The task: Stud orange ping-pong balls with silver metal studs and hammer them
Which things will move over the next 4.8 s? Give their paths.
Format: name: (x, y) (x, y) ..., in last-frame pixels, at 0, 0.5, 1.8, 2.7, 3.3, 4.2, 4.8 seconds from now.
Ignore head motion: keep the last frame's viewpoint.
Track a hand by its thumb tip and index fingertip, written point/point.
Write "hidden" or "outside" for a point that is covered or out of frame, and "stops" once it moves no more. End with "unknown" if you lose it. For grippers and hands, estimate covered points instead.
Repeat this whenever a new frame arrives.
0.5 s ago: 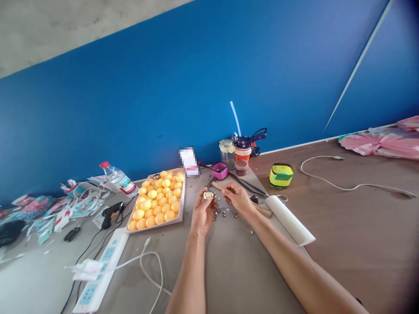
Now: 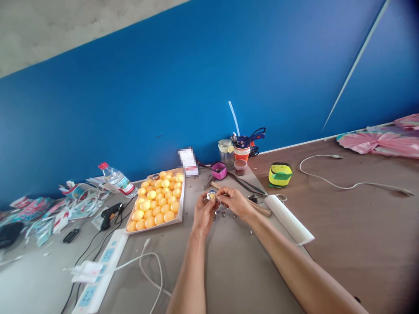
orange ping-pong ball with silver studs: (211, 196) (213, 197) (213, 195) (203, 195) stops
left hand: (215, 198)/(210, 193) (216, 199)/(212, 193) (214, 197)/(211, 192) (202, 198)/(203, 196) (203, 195)/(203, 194) stops
right hand: (218, 197)/(217, 198) (219, 199)/(219, 199) (223, 191)/(222, 193) (228, 206)/(227, 207) (229, 208)/(227, 208) (231, 206)/(230, 207) (221, 205)/(220, 207)

